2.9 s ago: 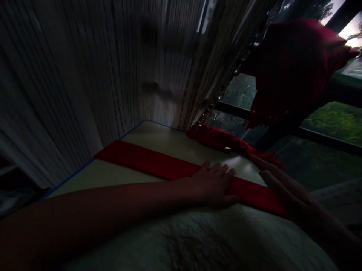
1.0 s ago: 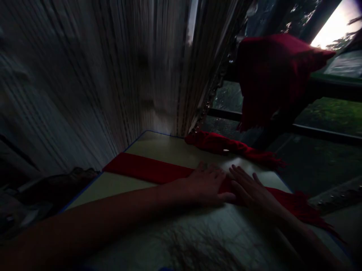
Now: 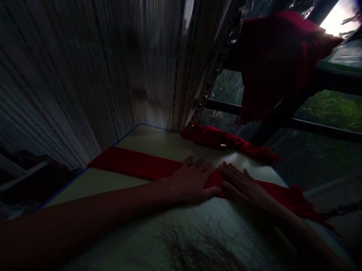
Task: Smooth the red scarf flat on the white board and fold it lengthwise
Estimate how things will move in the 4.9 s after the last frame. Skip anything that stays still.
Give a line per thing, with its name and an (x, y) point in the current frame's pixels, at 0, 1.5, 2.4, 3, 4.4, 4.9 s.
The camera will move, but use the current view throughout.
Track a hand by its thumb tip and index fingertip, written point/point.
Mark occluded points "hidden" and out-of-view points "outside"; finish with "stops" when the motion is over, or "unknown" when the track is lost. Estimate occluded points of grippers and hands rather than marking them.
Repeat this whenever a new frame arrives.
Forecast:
right hand: (222, 184)/(218, 167) (232, 176)/(225, 163) (236, 178)/(227, 166) (231, 181)/(224, 170) stops

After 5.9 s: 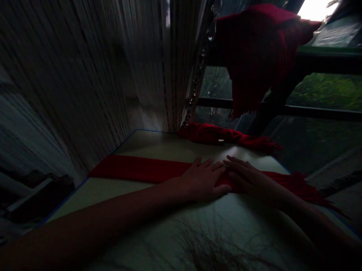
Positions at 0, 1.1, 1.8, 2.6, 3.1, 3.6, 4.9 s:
left hand: (233, 191)/(228, 170) (235, 191)/(225, 166) (213, 184)/(209, 164) (209, 185)/(204, 162) stops
right hand: (229, 174)/(221, 162) (230, 176)/(226, 162) (223, 178)/(217, 161) (217, 183)/(213, 164) (232, 175)/(227, 162) (234, 173)/(229, 161) (231, 176)/(225, 160)

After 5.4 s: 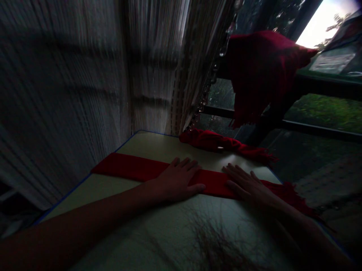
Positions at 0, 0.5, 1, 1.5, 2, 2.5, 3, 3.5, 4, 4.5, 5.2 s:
right hand: (228, 183)/(223, 168) (230, 181)/(224, 168) (227, 182)/(222, 167) (231, 180)/(226, 168) (230, 181)/(224, 169) (231, 181)/(226, 170) (229, 182)/(224, 168) (234, 181)/(229, 170) (236, 181)/(231, 170) (240, 181)/(236, 168) (230, 182)/(224, 167)

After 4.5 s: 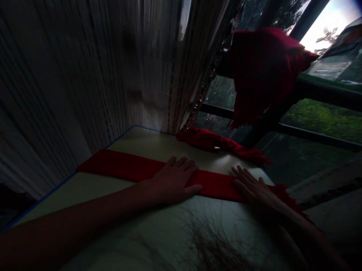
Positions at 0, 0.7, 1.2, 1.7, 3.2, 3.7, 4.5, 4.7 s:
right hand: (235, 182)/(231, 169) (225, 183)/(220, 168) (225, 183)/(218, 169) (226, 183)/(221, 168) (225, 181)/(221, 167) (226, 180)/(221, 167) (224, 180)/(221, 167) (227, 178)/(224, 166)

